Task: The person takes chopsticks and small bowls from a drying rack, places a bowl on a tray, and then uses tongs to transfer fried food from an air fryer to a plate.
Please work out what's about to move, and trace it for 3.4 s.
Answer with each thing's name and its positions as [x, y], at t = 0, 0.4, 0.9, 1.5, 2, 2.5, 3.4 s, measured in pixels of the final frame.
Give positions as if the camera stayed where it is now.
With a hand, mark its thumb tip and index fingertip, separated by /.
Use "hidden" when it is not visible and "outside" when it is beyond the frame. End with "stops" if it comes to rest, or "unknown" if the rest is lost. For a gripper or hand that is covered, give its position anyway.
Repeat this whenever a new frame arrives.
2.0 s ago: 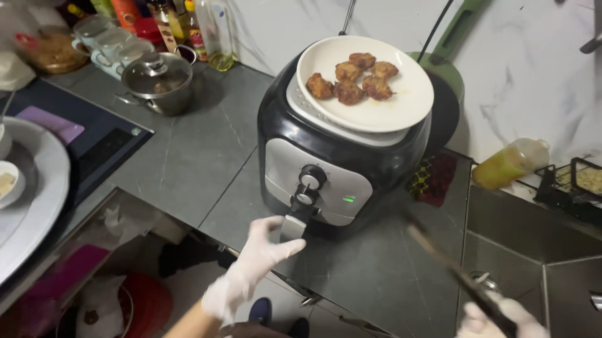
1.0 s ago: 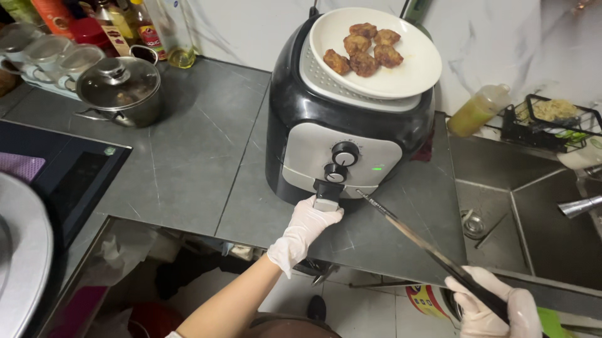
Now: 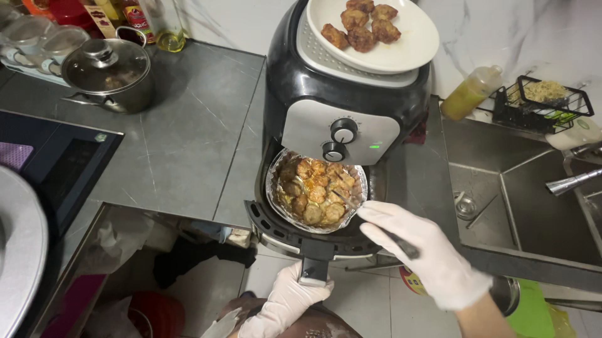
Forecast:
long dark chopsticks: [376, 222] [361, 213] [373, 197] [401, 200] [551, 98] [483, 195] [383, 186]
fried meatball: hidden hidden hidden [345, 183] [429, 19] [403, 29] [403, 29]
right hand: [376, 242]/[361, 222] [368, 229]/[347, 217] [374, 215]/[366, 205] [406, 198]/[392, 197] [560, 111]/[554, 99] [503, 200]/[475, 188] [384, 190]/[378, 182]

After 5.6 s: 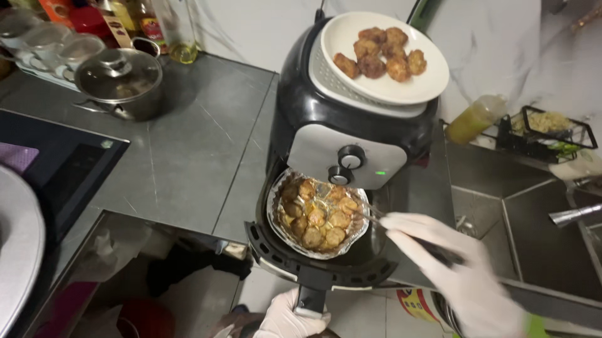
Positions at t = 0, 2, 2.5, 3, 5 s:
long dark chopsticks: [404, 235] [438, 246] [523, 136] [401, 232] [544, 146]
fried meatball: hidden [317, 197] [392, 76] [378, 84] [378, 84]
fried meatball: hidden hidden [306, 190] [306, 190] [432, 69]
right hand: [401, 250]/[387, 233] [443, 258]/[409, 249] [491, 155]/[489, 129] [395, 337]/[376, 241] outside/[580, 138]

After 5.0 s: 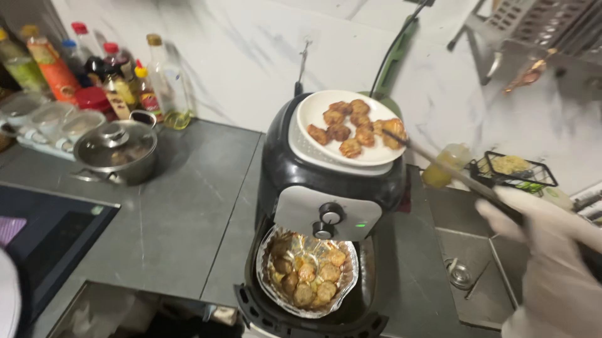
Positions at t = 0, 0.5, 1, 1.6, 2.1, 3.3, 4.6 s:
long dark chopsticks: [489, 195] [532, 178] [410, 298] [329, 267] [336, 269] [354, 324] [358, 279]
fried meatball: [394, 133] [384, 141] stops
right hand: [535, 197]/[513, 188] [529, 158]/[506, 159] [411, 322]/[371, 294] [320, 281]/[312, 269] [335, 284]/[330, 275] outside/[342, 335] [366, 277]/[353, 276]

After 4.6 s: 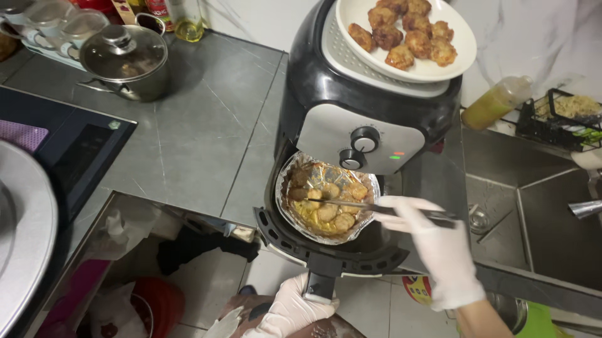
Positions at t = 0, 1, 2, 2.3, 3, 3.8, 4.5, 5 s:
long dark chopsticks: [384, 209] [357, 231] [358, 198] [419, 212] [398, 224] [423, 200] [390, 234] [424, 211]
right hand: [394, 208]/[379, 206] [361, 254]/[342, 237] [367, 191]/[349, 198] [417, 217]/[408, 211] [399, 246]/[383, 229] [428, 198]/[412, 198] [387, 245]/[380, 239] [431, 206]/[416, 205]

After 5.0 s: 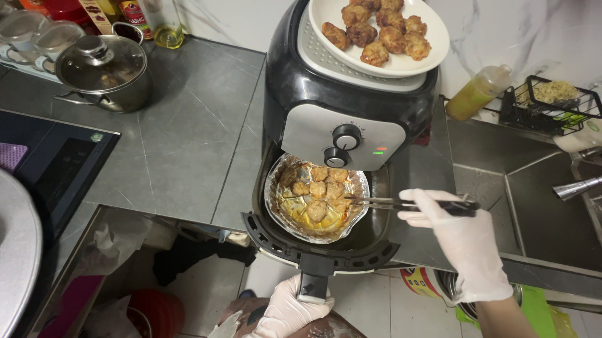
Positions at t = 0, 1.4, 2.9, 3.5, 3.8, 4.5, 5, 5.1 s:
long dark chopsticks: [409, 205] [362, 194] [366, 224] [366, 219] [372, 213] [349, 197] [355, 193] [358, 193]
right hand: [416, 200]/[402, 200] [362, 203]/[356, 196] [353, 234]/[351, 228] [356, 227]/[351, 219] [367, 220]/[360, 212] [344, 214]/[336, 204] [359, 210]/[353, 201] [362, 210]/[357, 198]

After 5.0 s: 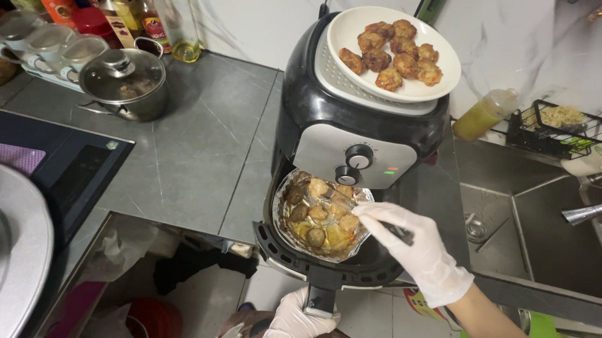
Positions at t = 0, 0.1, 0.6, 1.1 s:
long dark chopsticks: [362, 214] [365, 215] [388, 225] [434, 261]
black air fryer basket with foil liner: [326, 237] [326, 237] [324, 237] [324, 220]
left hand: [338, 319]/[332, 312] [338, 320]/[332, 312] [337, 322]/[331, 313] [335, 286]/[332, 275]
right hand: [365, 232]/[360, 222] [368, 232]/[364, 220] [387, 235]/[380, 227] [456, 276]/[420, 268]

